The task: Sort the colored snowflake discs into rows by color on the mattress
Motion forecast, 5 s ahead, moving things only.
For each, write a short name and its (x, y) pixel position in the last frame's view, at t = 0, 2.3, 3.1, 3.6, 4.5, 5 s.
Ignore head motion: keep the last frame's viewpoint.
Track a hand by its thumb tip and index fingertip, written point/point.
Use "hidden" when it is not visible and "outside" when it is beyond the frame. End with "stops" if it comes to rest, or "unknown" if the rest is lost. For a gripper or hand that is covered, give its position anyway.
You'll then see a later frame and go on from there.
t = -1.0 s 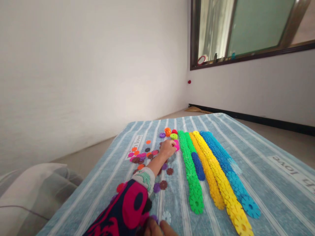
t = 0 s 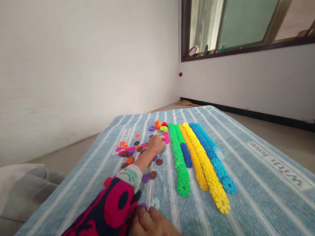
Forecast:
pale blue snowflake disc: (156, 203) (223, 154) (221, 166) stops
right hand: outside/(131, 224) (225, 151)/(221, 152) (159, 203)/(162, 212) (146, 222)/(142, 230) stops

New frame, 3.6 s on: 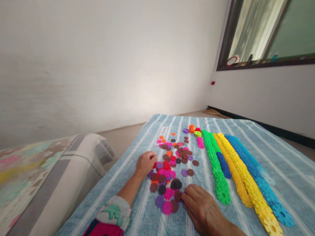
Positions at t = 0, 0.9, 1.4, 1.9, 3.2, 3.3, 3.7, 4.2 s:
red snowflake disc: (166, 165) (166, 165) (166, 165) (167, 163) hidden hidden (164, 157) (160, 159)
left hand: (155, 157)/(157, 159) (158, 158)/(160, 160) (160, 159)/(161, 161) (168, 163)/(164, 163) (166, 159)/(164, 162) (165, 159)/(164, 161) (164, 156)/(163, 158) (159, 155)/(160, 156)

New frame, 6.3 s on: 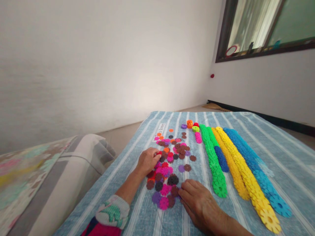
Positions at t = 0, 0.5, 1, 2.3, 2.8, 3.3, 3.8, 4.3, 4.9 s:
red snowflake disc: (158, 153) (172, 153) (171, 151) (195, 121) stops
left hand: (159, 155)/(161, 155) (171, 153)/(170, 156) (169, 154)/(169, 154) (195, 120)/(194, 120) (194, 119)/(194, 119) (182, 122)/(182, 124) (162, 148)/(161, 151) (158, 165)/(157, 163) (156, 165)/(157, 164)

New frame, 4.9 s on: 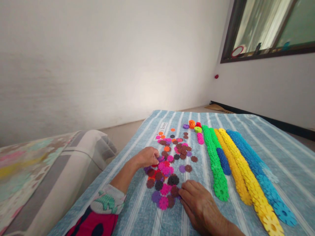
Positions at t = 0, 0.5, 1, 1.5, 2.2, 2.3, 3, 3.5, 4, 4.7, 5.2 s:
red snowflake disc: hidden (155, 165) (155, 165) (157, 166) (160, 165) (161, 165) (164, 165) (165, 164) (166, 160) stops
left hand: (157, 164)/(157, 163) (159, 158)/(159, 159) (155, 163)/(155, 163) (154, 168)/(155, 166) (166, 171)/(165, 170) (168, 170)/(168, 169) (163, 168)/(165, 166) (163, 167)/(163, 166) (166, 160)/(167, 161) (163, 161)/(165, 162) (169, 162)/(169, 161)

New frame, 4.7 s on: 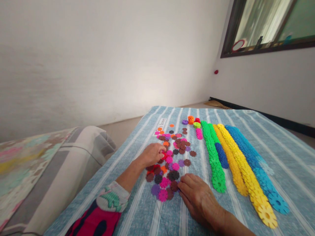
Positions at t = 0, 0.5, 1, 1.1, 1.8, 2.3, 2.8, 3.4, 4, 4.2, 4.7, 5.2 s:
red snowflake disc: (164, 155) (166, 154) (179, 156) stops
red snowflake disc: hidden hidden hidden hidden (166, 157) (167, 155) (166, 156) (171, 153) (180, 153) stops
left hand: (162, 155)/(164, 157) (167, 157)/(168, 156) (179, 156)/(181, 157) (178, 155)/(180, 158) (160, 158)/(162, 161) (164, 160)/(168, 157) (163, 161)/(165, 159) (170, 153)/(170, 154) (180, 155)/(175, 158) (179, 155)/(178, 155) (180, 154)/(181, 158) (180, 152)/(180, 157)

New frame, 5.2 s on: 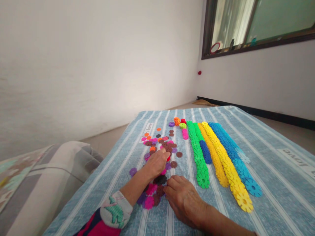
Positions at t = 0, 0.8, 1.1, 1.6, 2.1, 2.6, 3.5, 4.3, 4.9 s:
red snowflake disc: (168, 159) (169, 167) (171, 177) (171, 180) (172, 181) (176, 157) (182, 121) (182, 121) (176, 121)
red snowflake disc: (168, 158) (169, 166) (171, 175) (171, 178) (171, 180) (175, 156) (182, 120) (182, 120) (176, 121)
left hand: (167, 156)/(168, 162) (170, 167)/(167, 163) (173, 176)/(170, 170) (173, 179)/(171, 170) (174, 179)/(174, 168) (162, 153)/(162, 150) (139, 143)/(141, 144) (140, 144)/(142, 145) (141, 145)/(143, 145)
right hand: (168, 195)/(167, 199) (175, 177)/(171, 169) (170, 180)/(170, 180) (170, 181)/(171, 182) (172, 180)/(172, 183) (176, 160)/(179, 160) (183, 120)/(185, 119) (181, 121)/(183, 120) (174, 133)/(173, 133)

